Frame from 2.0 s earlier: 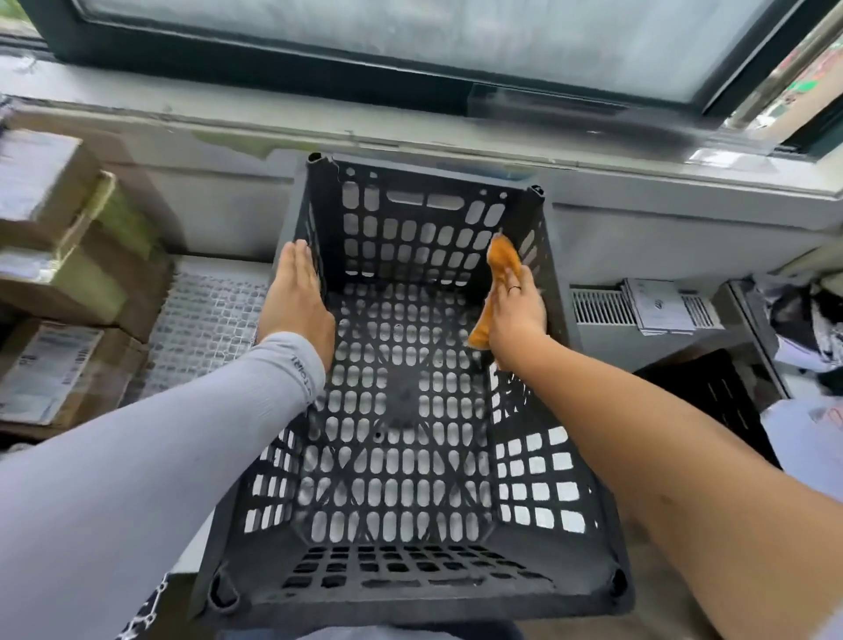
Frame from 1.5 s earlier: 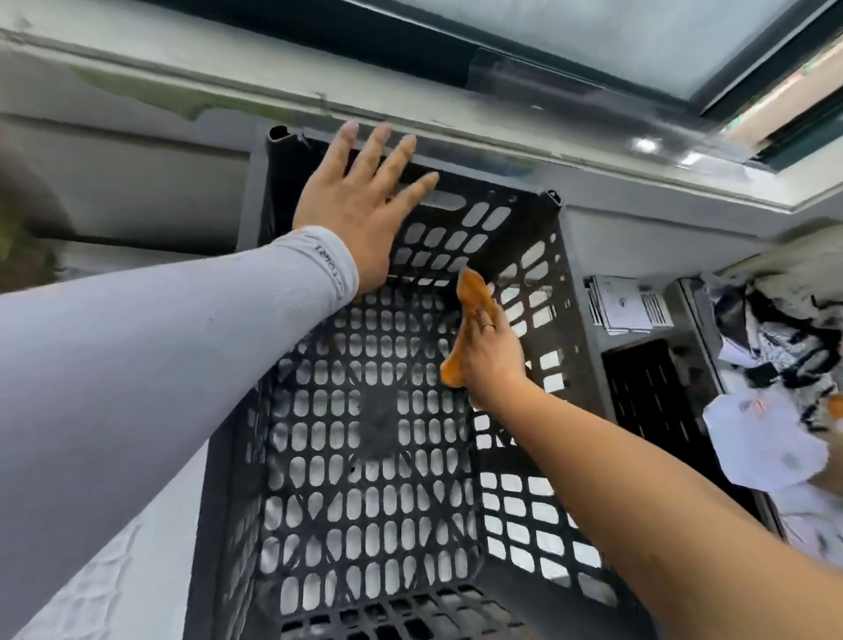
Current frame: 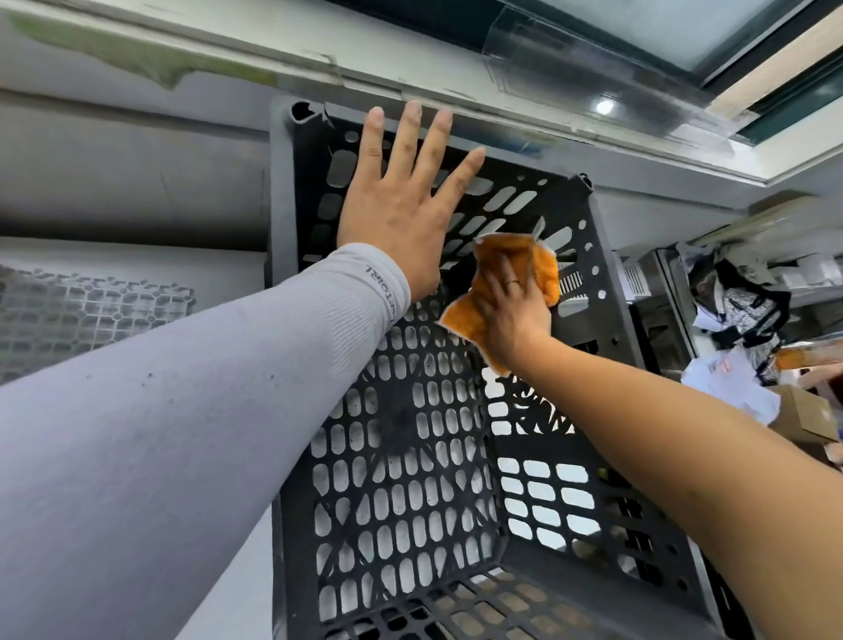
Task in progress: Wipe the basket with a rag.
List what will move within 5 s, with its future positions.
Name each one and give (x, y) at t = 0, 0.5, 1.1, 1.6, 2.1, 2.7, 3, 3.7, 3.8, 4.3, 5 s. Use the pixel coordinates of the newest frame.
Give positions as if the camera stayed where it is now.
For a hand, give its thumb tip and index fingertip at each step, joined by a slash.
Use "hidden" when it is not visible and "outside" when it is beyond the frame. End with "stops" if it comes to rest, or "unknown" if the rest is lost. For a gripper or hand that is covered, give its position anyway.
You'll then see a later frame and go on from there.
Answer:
orange rag: (501, 288) (495, 360) (493, 292) (492, 354) (501, 339) (493, 335) (506, 419) (502, 305) (503, 314) (539, 449) (522, 358)
right hand: (477, 339)/(474, 284) (507, 405)/(464, 380) (486, 321)/(482, 270) (482, 411)/(478, 380) (486, 389)/(479, 345) (491, 389)/(485, 356) (495, 473)/(483, 421) (486, 341)/(481, 290) (489, 354)/(481, 310) (536, 529)/(521, 477) (509, 410)/(499, 376)

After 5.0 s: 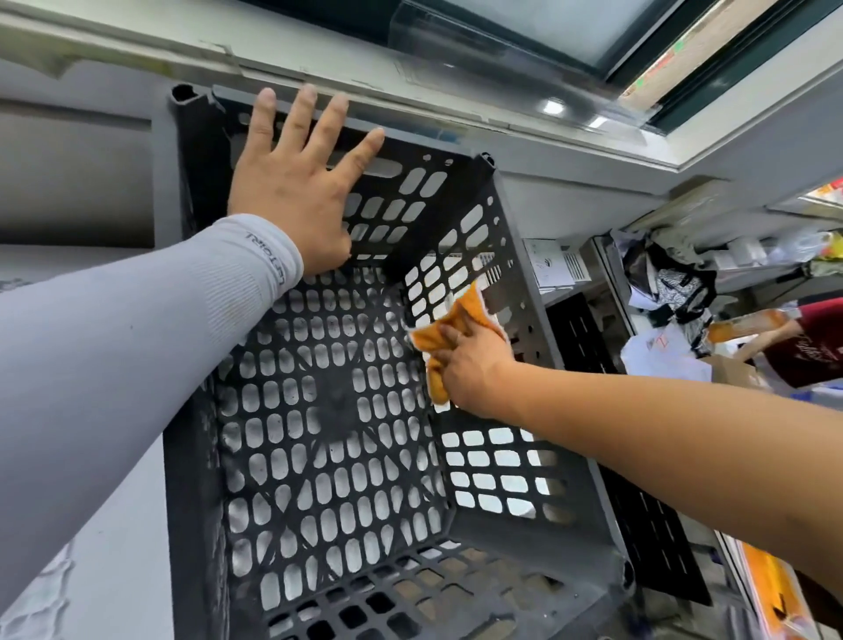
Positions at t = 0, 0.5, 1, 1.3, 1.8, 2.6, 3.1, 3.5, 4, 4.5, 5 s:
orange rag: (453, 337) (479, 429) (445, 292) (469, 423) (459, 385) (468, 367) (471, 401) (480, 468) (468, 444) (429, 324) (392, 289)
left hand: (354, 220)/(380, 117) (355, 220)/(379, 115) (353, 220)/(380, 118) (355, 221)/(379, 118) (387, 274)/(420, 190) (336, 340)/(323, 237) (335, 333)/(315, 234) (341, 334)/(318, 234) (342, 336)/(318, 235) (345, 334)/(323, 235) (350, 332)/(326, 232)
right hand: (441, 386)/(434, 356) (466, 492)/(455, 438) (435, 330)/(425, 284) (477, 483)/(467, 464) (449, 433)/(435, 381) (463, 422)/(449, 375) (461, 436)/(442, 407) (495, 520)/(470, 485) (472, 494)/(445, 451) (428, 327)/(419, 286) (391, 293)/(397, 276)

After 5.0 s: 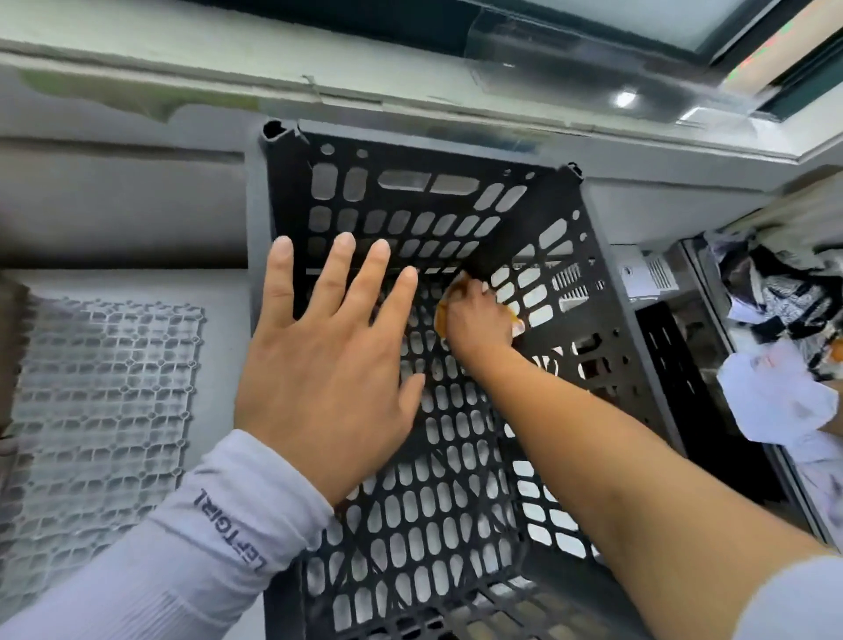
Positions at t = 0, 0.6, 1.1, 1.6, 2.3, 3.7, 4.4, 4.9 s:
orange rag: (461, 306) (476, 319) (449, 263) (469, 243) (512, 205) (465, 249) (502, 206) (467, 250)
left hand: (430, 367)/(406, 261) (478, 242)/(501, 126) (492, 250)/(504, 135) (491, 247)/(504, 132) (494, 247)/(503, 131) (507, 232)/(503, 127) (491, 239)/(504, 123) (486, 230)/(502, 122)
right hand: (460, 311)/(466, 292) (430, 311)/(467, 285) (464, 280)/(466, 272) (457, 253)/(462, 249) (534, 198)/(536, 191) (475, 252)/(475, 243) (526, 186)/(530, 197) (474, 260)/(475, 254)

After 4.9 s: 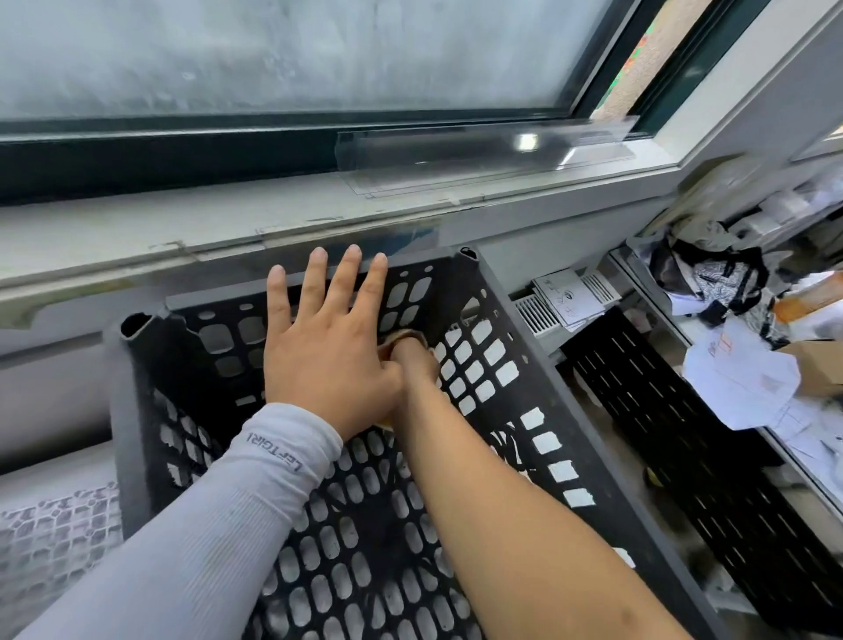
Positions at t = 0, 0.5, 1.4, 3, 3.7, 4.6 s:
orange rag: (395, 343) (387, 353) (406, 317) (324, 351) (340, 314) (346, 367)
left hand: (395, 341)/(378, 240) (403, 340)/(378, 241) (378, 355)/(359, 252) (248, 425)/(235, 298) (259, 416)/(216, 291) (255, 412)/(218, 295)
right hand: (404, 353)/(405, 343) (391, 345)/(376, 339) (435, 307)/(433, 267) (349, 324)/(357, 325) (373, 317)/(392, 303) (321, 363)/(324, 363)

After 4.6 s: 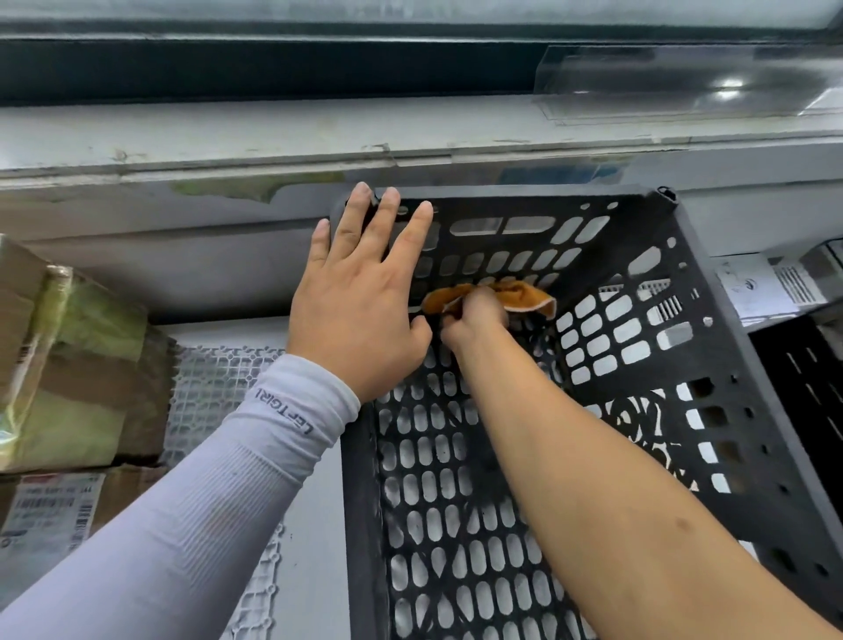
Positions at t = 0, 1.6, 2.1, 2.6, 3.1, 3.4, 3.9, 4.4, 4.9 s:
orange rag: (490, 298) (464, 313) (438, 296) (414, 280) (395, 248) (404, 217) (422, 323) (394, 314) (387, 284)
left hand: (428, 305)/(423, 191) (414, 309)/(414, 176) (416, 313)/(420, 180) (418, 307)/(403, 174) (395, 396)/(327, 291) (395, 381)/(332, 289) (390, 365)/(335, 287) (384, 356)/(345, 285) (356, 347)/(338, 285)
right hand: (469, 289)/(470, 290) (451, 326)/(461, 330) unknown

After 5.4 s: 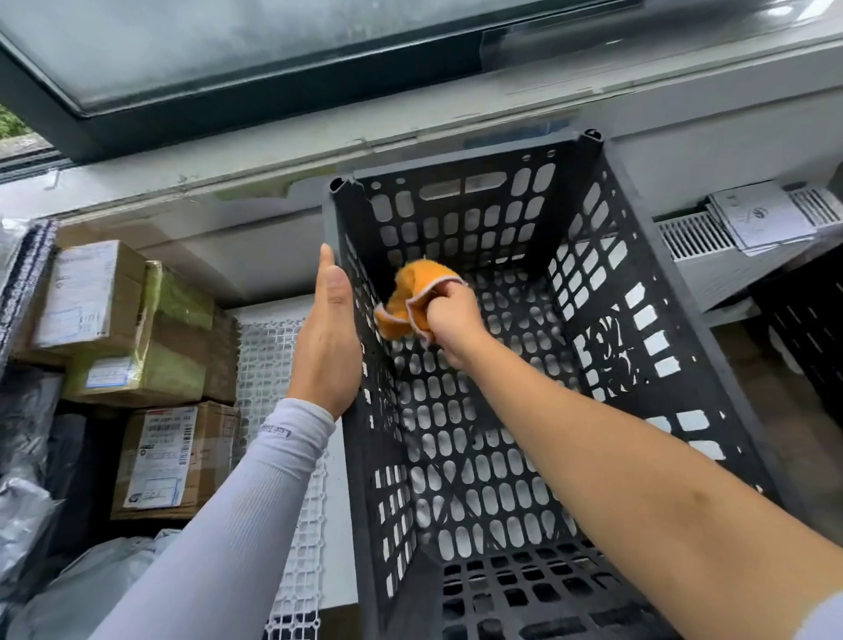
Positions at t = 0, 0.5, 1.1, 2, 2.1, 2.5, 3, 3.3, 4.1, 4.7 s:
orange rag: (414, 297) (389, 304) (375, 299) (401, 353) (392, 354) (383, 348) (386, 374) (403, 393) (397, 429) (389, 426)
right hand: (427, 307)/(407, 291) (371, 309)/(373, 305) (376, 307)/(353, 293) (397, 352)/(380, 354) (380, 350)/(368, 363) (366, 325)/(356, 347) (383, 370)/(343, 351) (422, 397)/(381, 381) (392, 420)/(364, 424) (409, 461)/(361, 424)

